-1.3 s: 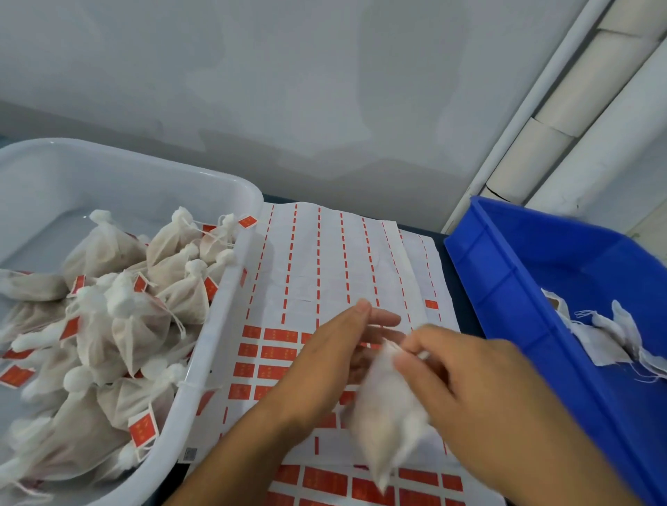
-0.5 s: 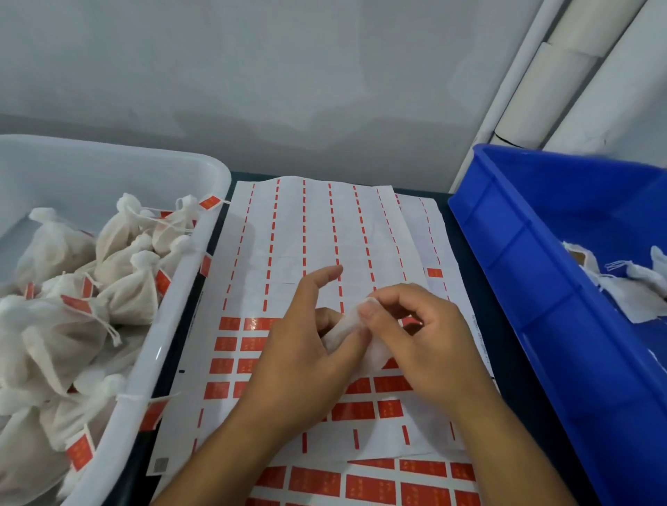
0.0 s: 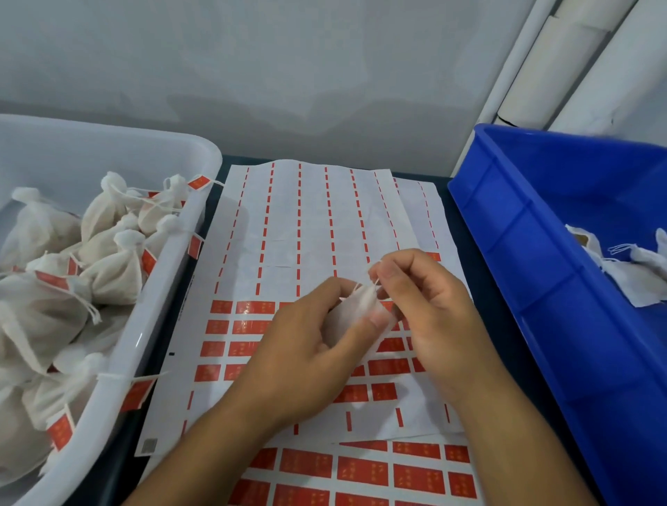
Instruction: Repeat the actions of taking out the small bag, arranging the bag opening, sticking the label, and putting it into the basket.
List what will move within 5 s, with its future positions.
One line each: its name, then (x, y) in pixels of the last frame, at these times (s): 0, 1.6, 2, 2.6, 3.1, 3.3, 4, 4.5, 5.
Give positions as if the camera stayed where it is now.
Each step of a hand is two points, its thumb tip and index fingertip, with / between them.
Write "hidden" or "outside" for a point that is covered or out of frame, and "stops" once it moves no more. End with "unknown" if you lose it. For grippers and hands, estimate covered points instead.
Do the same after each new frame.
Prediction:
small white drawstring bag: (354, 315) (328, 287) (351, 312) (375, 337) (346, 348) (347, 335) (378, 317) (369, 322) (375, 325)
left hand: (394, 318)/(378, 304) (329, 282)/(350, 315) (384, 330)/(370, 363) (341, 292)/(368, 327) (339, 277)/(362, 312) (327, 265)/(342, 315) (365, 300)/(386, 308) (360, 284)/(360, 285) (359, 283)/(361, 293)
right hand: (393, 262)/(371, 269) (372, 272)/(368, 291) (359, 296)/(352, 302) (373, 304)/(376, 293) (344, 335)/(332, 315) (337, 338)/(323, 306) (372, 292)/(358, 286) (370, 278)/(352, 292) (376, 276)/(353, 300)

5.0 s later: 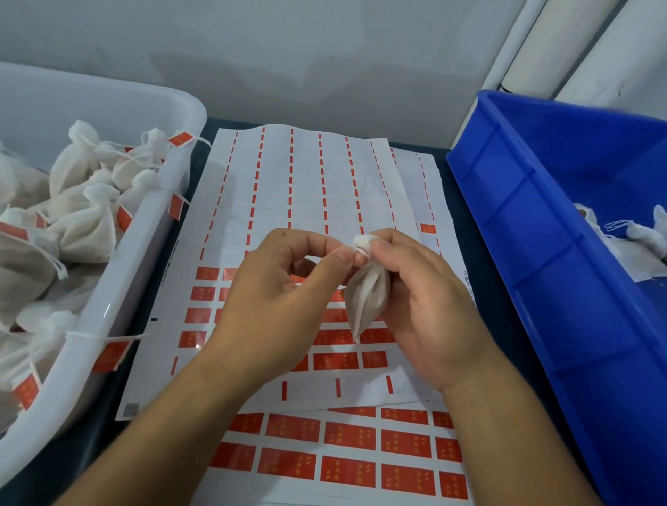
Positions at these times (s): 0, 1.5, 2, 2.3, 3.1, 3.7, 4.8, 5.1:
small white drawstring bag: (366, 290) (336, 284) (326, 303) (287, 295) (274, 257) stops
small red label: (374, 359) (374, 359) (374, 359) (374, 359) (374, 359) (357, 316) (355, 323) (354, 324)
left hand: (350, 242)/(352, 257) (299, 223)/(310, 234) (285, 204)/(301, 218) (249, 188)/(264, 200) (317, 221)/(275, 182) (395, 334)/(351, 327) (370, 316)/(355, 333) (378, 334)/(352, 338)
right hand: (369, 239)/(344, 265) (314, 278)/(330, 254) (336, 263)/(343, 240) (418, 276)/(433, 268) (413, 315)/(394, 278) (403, 287)/(385, 257) (384, 312)/(377, 272) (386, 311)/(379, 271)

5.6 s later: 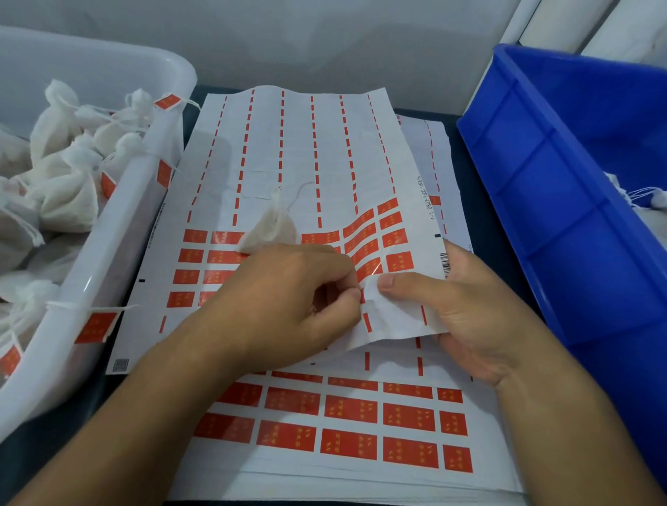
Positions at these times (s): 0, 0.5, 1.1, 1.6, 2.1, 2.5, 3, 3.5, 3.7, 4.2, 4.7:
small white drawstring bag: (270, 230) (270, 230) (270, 230) (276, 218) (312, 265) (312, 261) hidden hidden hidden hidden hidden
small red label: (360, 296) (363, 288) (368, 277) (367, 258) (383, 237) (388, 233) (391, 232) (370, 248) (359, 260) (354, 261) (353, 260)
left hand: (371, 290)/(356, 309) (344, 255)/(337, 278) (366, 277)/(358, 293) (299, 221)/(285, 176) (348, 258)/(323, 241) (342, 250)/(351, 248) (342, 229)/(359, 234) (367, 266)/(400, 231) (374, 275)/(399, 221) (364, 262)/(402, 223) (369, 265)/(382, 175)
right hand: (382, 269)/(385, 236) (397, 263)/(425, 214) (370, 274)/(359, 276) (396, 250)/(382, 258) (389, 244)/(393, 243) (392, 239)/(398, 234) (397, 237)/(402, 233) (385, 243)/(403, 241) (374, 256)/(398, 256) (372, 256)/(399, 260) (367, 256)/(381, 229)

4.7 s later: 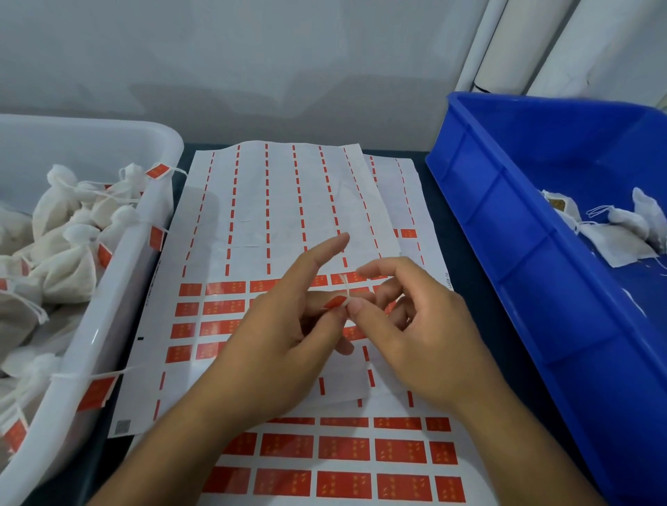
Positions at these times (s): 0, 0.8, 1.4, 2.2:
small red label: (336, 303) (352, 278) (358, 281) (346, 280)
left hand: (348, 309)/(350, 230) (370, 314)/(357, 239) (359, 296)/(361, 282) (333, 271)/(337, 264)
right hand: (346, 301)/(356, 275) (363, 283)/(371, 271) (373, 286)/(396, 283) (368, 279)/(356, 279)

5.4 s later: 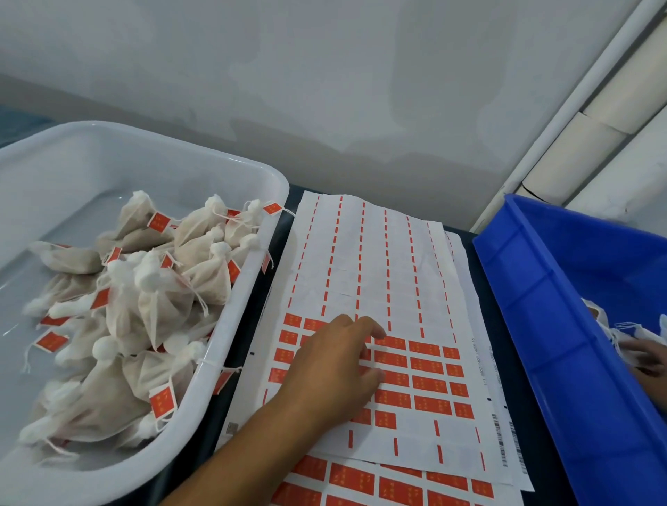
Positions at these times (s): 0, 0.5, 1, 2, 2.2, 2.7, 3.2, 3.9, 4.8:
small white drawstring bag: hidden hidden (539, 241) (370, 335) (378, 344) (401, 361) (428, 353) (367, 311) (401, 328)
left hand: (391, 363)/(386, 323) (393, 361)/(388, 326) (393, 290)/(387, 274) (406, 349)/(377, 268) (411, 353)/(394, 279) (438, 382)/(425, 339) (433, 351)/(422, 320) (362, 298)/(391, 321) (416, 359)/(407, 378)

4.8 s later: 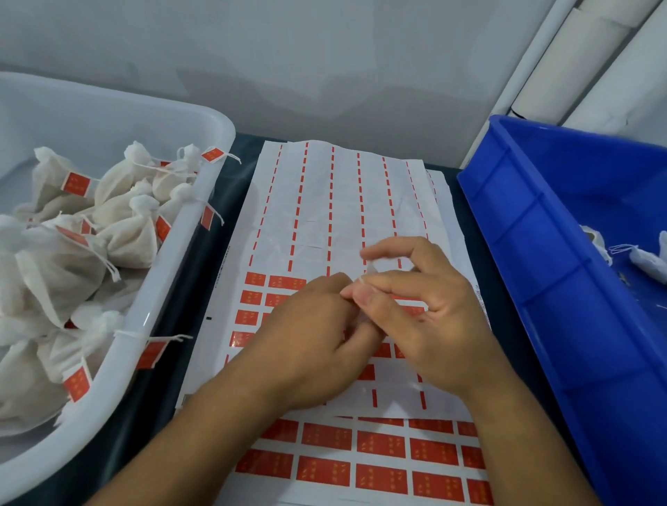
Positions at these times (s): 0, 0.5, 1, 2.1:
small white drawstring bag: (368, 273) (370, 321) (353, 317) (391, 285)
left hand: (385, 304)/(380, 327) (354, 282)/(358, 311) (345, 270)/(341, 304) (389, 279)/(396, 284)
right hand: (364, 289)/(343, 287) (370, 290)/(370, 287) (358, 313)/(349, 288) (389, 260)/(376, 263)

